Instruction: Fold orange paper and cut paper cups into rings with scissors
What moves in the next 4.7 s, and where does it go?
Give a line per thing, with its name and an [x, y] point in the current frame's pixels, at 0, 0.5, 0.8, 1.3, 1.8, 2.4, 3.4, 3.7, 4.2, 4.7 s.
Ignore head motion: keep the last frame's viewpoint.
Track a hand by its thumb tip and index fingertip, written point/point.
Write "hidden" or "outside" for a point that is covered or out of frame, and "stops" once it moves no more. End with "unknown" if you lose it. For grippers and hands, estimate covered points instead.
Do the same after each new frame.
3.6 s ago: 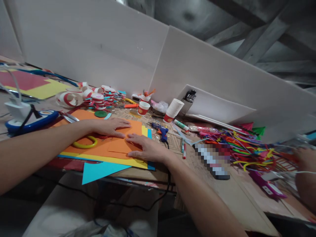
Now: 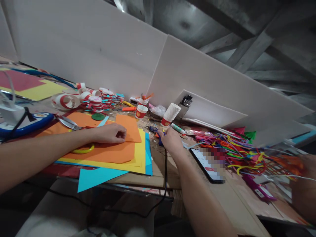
blue hot glue gun: [157, 132] [160, 129] [160, 124] [150, 129] [147, 136] [149, 136] [150, 136] [146, 136] [142, 136] [138, 137]
left hand: [122, 140]/[122, 141] [122, 140]/[122, 140] [123, 140]/[122, 140] [122, 138]/[122, 140] [123, 139]/[123, 140] [123, 139]/[122, 140] [122, 139]/[122, 140] [121, 139]/[122, 140] [117, 140]/[120, 138] [116, 138]/[121, 140]
right hand: [158, 131]/[162, 133] [160, 134]/[159, 134] [159, 133]/[159, 132] [154, 141]/[151, 130] [150, 145]/[147, 135] [151, 145]/[148, 135] [152, 145]/[150, 138] [149, 146]/[145, 137] [143, 146]/[140, 139] [138, 147]/[138, 140]

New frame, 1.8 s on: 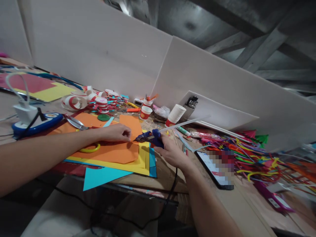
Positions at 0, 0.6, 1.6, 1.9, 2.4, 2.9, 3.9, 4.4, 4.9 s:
blue hot glue gun: [152, 137] [153, 138] [155, 137] [150, 137] [146, 138] [141, 138] [157, 137] [168, 130] [158, 127]
left hand: [128, 139]/[127, 141] [128, 140]/[127, 141] [126, 139]/[127, 141] [125, 139]/[126, 140] [122, 141]/[125, 139] [121, 138]/[125, 140] [124, 140]/[127, 140] [124, 140]/[135, 142] [123, 140]/[136, 143]
right hand: [155, 146]/[151, 137] [156, 146]/[153, 137] [157, 147]/[155, 140] [153, 147]/[149, 139] [148, 147]/[145, 140] [142, 148]/[142, 142] [159, 146]/[157, 136] [167, 136]/[165, 135] [159, 131]/[160, 133]

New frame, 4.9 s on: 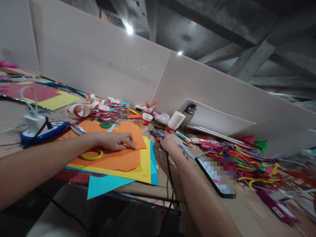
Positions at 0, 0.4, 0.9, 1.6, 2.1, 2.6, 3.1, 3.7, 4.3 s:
folded orange paper: [134, 135] [133, 135] [134, 136] [133, 136] [134, 135] [133, 135] [142, 132] [147, 125] [144, 125]
left hand: [124, 148]/[137, 151] [127, 147]/[133, 152] [126, 149]/[132, 153] [126, 149]/[130, 153] [123, 152]/[132, 145] [126, 148]/[133, 140] [134, 129]/[136, 128] [135, 132]/[137, 130] [127, 116]/[129, 112]
right hand: [160, 138]/[160, 140] [135, 154]/[133, 152] [138, 152]/[139, 157] [136, 154]/[135, 158] [140, 152]/[138, 143] [143, 142]/[141, 145] [148, 135]/[145, 133] [166, 128]/[165, 125] [159, 135]/[159, 131]

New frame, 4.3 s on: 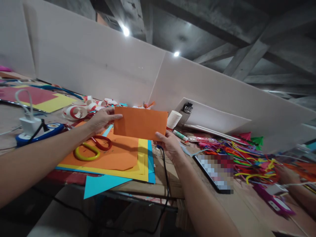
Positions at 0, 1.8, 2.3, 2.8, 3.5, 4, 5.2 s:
folded orange paper: [140, 124] [135, 135] [133, 140] [133, 139] [134, 135] [134, 134] [133, 132]
left hand: [123, 116]/[125, 112] [126, 123]/[126, 127] [122, 124]/[124, 127] [123, 122]/[125, 126] [123, 128]/[124, 130] [124, 128]/[126, 127] [120, 119]/[123, 120]
right hand: [156, 133]/[155, 129] [147, 140]/[146, 139] [147, 143]/[148, 143] [147, 141]/[147, 140] [144, 143]/[144, 142] [144, 146]/[143, 138] [144, 143]/[144, 141]

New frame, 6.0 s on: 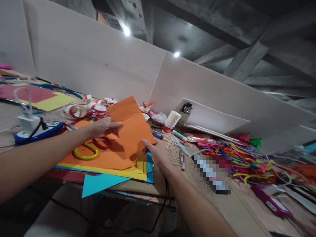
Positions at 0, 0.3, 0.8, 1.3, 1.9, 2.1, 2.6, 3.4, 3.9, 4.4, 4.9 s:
folded orange paper: [130, 128] [130, 127] [130, 140] [128, 141] [129, 141] [128, 142] [128, 142] [129, 145] stops
left hand: [123, 126]/[122, 127] [123, 123]/[124, 124] [125, 129]/[124, 131] [124, 127]/[122, 127] [124, 128]/[118, 127] [124, 130]/[119, 128] [122, 131]/[120, 130] [125, 136]/[126, 135] [124, 140]/[127, 137] stops
right hand: [142, 140]/[143, 144] [140, 142]/[138, 146] [134, 150]/[135, 139] [134, 151]/[135, 142] [133, 152]/[139, 136] [123, 167]/[128, 141] [125, 162]/[128, 153] [129, 156]/[128, 158] [133, 157]/[128, 157] [134, 157]/[129, 157] [135, 158]/[129, 157]

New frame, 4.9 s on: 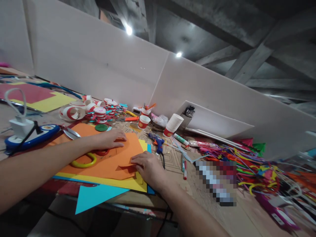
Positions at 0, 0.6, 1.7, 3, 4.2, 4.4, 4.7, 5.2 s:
folded orange paper: [129, 149] [130, 150] [131, 148] [130, 144] [132, 146] [132, 145] [131, 144] [134, 143]
left hand: [124, 145]/[127, 142] [124, 144]/[127, 142] [125, 141]/[128, 140] [127, 154]/[130, 153] [126, 160]/[129, 160] [125, 160]/[129, 159] [127, 157]/[126, 159] [128, 153]/[127, 154]
right hand: [135, 165]/[128, 164] [135, 167]/[128, 164] [132, 164]/[130, 163] [135, 159]/[133, 162] [135, 161]/[132, 163] [134, 159]/[133, 162] [135, 158]/[134, 162] [137, 158]/[135, 159]

